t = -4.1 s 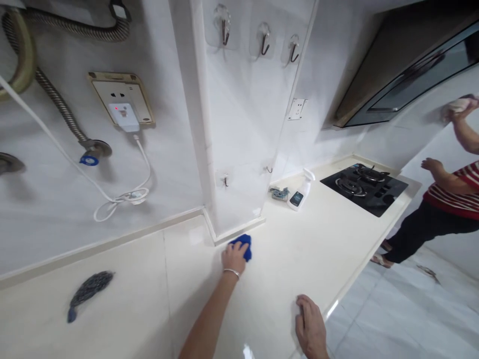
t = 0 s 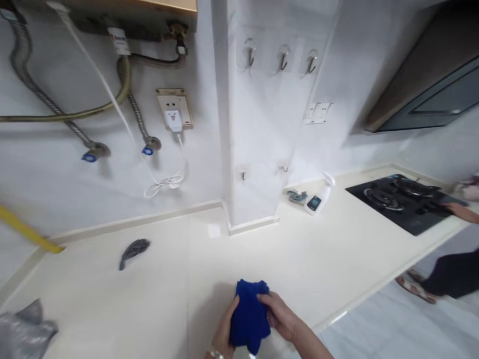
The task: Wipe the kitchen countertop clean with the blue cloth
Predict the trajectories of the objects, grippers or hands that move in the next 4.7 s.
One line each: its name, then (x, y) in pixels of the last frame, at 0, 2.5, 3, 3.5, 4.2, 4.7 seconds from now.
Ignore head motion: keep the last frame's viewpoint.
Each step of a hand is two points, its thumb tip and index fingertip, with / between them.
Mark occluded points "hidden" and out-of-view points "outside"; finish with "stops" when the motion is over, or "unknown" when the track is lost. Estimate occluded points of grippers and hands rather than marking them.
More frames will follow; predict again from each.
blue cloth: (250, 315) (272, 283) (273, 284) (287, 245) (205, 297) (220, 331)
right hand: (256, 294)/(252, 299) (264, 290)/(266, 282) (266, 290)/(265, 271) (280, 239)/(284, 235) (196, 306)/(195, 293) (214, 348)/(207, 332)

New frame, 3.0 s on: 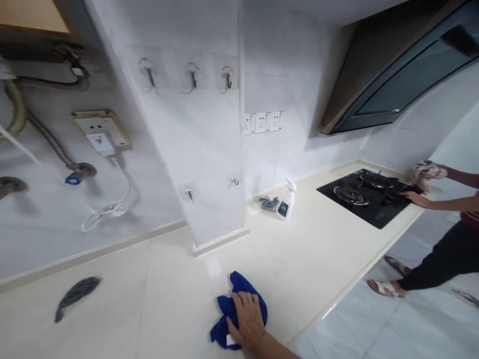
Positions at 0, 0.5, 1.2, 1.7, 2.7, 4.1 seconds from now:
blue cloth: (238, 310) (256, 260) (159, 341) outside outside hidden
right hand: (230, 319)/(230, 296) (249, 255)/(254, 250) (145, 356)/(148, 338) outside outside unknown

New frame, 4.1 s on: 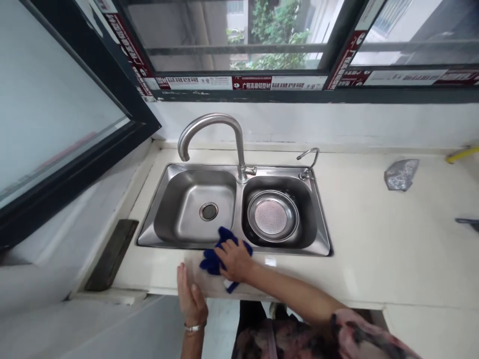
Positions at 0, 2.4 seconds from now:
blue cloth: (225, 258) (243, 266)
left hand: (194, 285)/(184, 269) (215, 289)/(219, 278)
right hand: (219, 268)/(216, 251) (241, 281)/(236, 266)

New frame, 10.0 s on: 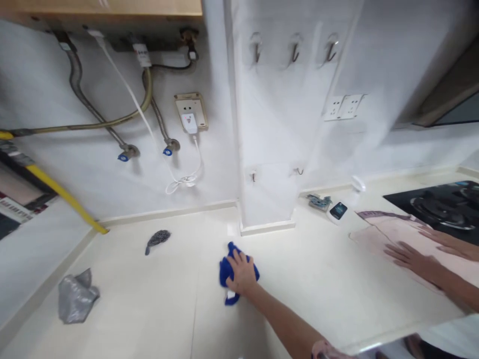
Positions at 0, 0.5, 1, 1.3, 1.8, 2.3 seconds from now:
blue cloth: (237, 272) (245, 305) (260, 306) (259, 300) (253, 309) (226, 288)
right hand: (228, 279)/(228, 257) (233, 334)/(234, 296) (334, 223)/(323, 214) (286, 262)/(279, 254) (268, 283)/(266, 288) (276, 266)/(275, 262)

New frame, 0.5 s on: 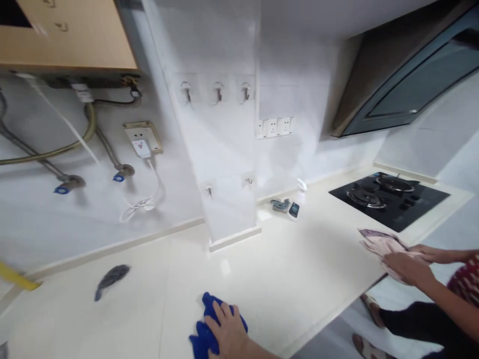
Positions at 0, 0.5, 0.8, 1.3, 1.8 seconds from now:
blue cloth: (216, 326) (232, 322) (231, 317) (224, 328) (190, 310)
right hand: outside/(204, 319) (280, 223)/(275, 217) (251, 269)/(245, 262) (238, 296)/(238, 301) (239, 274)/(240, 271)

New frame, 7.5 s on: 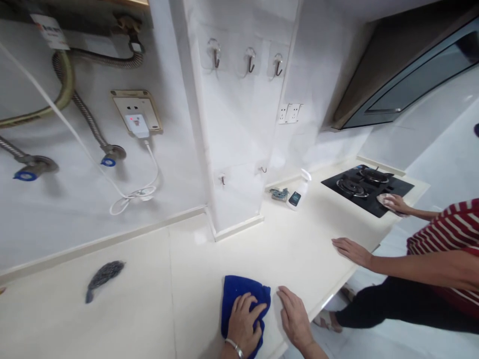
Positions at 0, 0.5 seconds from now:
blue cloth: (245, 310) (203, 310)
left hand: (253, 326)/(267, 306) (215, 332)/(213, 300)

